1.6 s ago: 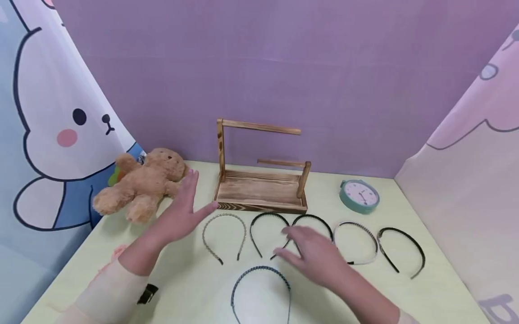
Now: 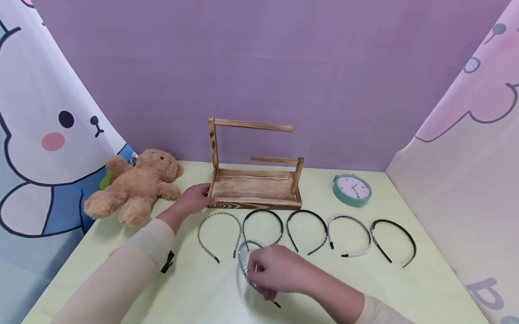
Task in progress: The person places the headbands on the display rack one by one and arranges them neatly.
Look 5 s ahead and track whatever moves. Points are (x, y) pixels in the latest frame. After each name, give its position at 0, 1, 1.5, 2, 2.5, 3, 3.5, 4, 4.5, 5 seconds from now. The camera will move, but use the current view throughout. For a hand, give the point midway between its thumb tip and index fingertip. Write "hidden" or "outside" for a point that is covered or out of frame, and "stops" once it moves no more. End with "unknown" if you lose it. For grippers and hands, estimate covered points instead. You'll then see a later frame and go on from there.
blue toothed headband: (255, 268) (245, 168) (261, 165) (284, 166) (293, 170) stops
right hand: (247, 281) (253, 186) (264, 177) (285, 178) (295, 181) (296, 181) (312, 176) (351, 182) (374, 224) (374, 230)

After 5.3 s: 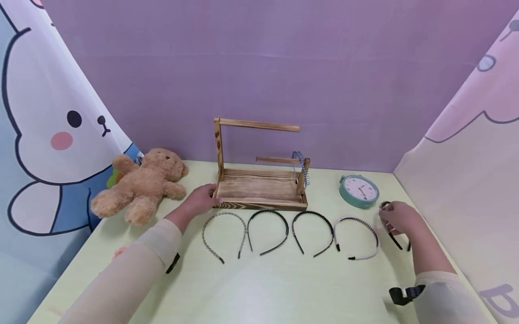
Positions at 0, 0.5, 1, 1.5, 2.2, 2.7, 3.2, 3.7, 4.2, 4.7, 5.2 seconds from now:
black headband with pale beads: (393, 226) (374, 184) (327, 160) (268, 166) (273, 171) (284, 174) stops
right hand: (382, 218) (375, 178) (336, 164) (277, 169) (276, 171) (284, 175) (286, 176) (298, 184) (332, 202) (342, 226) (350, 227)

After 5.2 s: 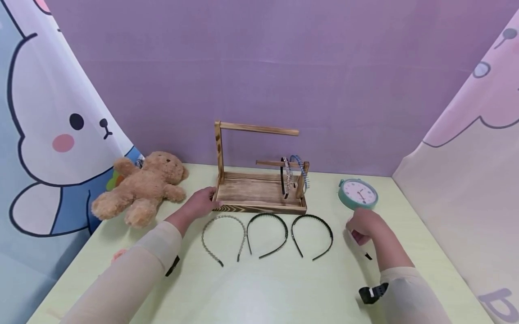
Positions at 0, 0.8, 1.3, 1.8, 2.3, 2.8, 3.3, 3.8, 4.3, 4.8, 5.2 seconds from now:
pale pink headband: (361, 237) (346, 169) (324, 140) (304, 128) (272, 127) (239, 134) (228, 140) stops
right hand: (350, 231) (346, 174) (324, 148) (303, 137) (271, 138) (238, 142) (227, 147) (230, 151) (243, 160) (268, 181) (288, 207)

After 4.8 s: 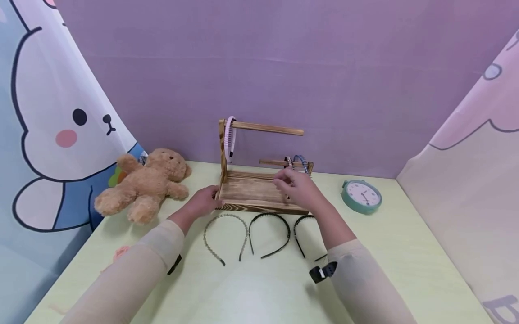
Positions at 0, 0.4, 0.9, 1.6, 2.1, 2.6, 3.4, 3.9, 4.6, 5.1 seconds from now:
black headband with purple beads: (311, 237) (311, 237) (313, 237) (329, 228) (333, 185) (330, 148) (288, 127) (254, 135) (242, 142) (242, 143)
right hand: (272, 181) (291, 207) (297, 233) (315, 225) (331, 184) (330, 151) (287, 133) (253, 139) (240, 147) (250, 154)

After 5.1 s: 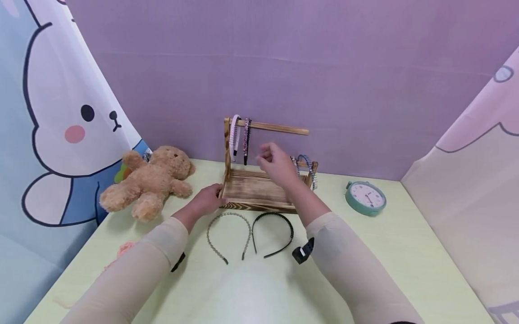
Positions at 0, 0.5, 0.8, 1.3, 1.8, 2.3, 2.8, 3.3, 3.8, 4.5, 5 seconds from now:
black headband with multicolored beads: (272, 234) (272, 234) (272, 234) (273, 236) (282, 243) (300, 241) (326, 232) (334, 194) (336, 164) (322, 130) (293, 125)
right hand: (255, 153) (259, 188) (256, 208) (257, 219) (261, 236) (286, 243) (314, 223) (336, 190) (339, 164) (327, 134) (296, 132)

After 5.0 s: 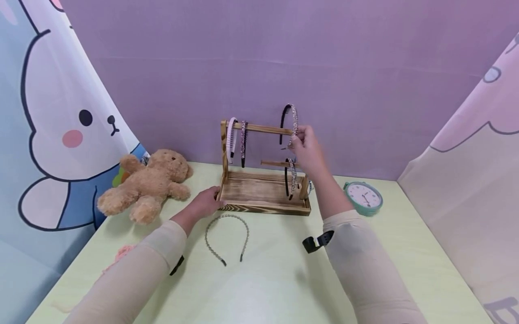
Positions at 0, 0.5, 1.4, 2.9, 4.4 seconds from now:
black headband with multicolored beads: (289, 127) (265, 137) (257, 139) stops
thin gold headband: (227, 238) (227, 238) (227, 238) (227, 238) (261, 235)
right hand: (292, 134) (266, 142) (256, 146) (228, 231) (259, 248)

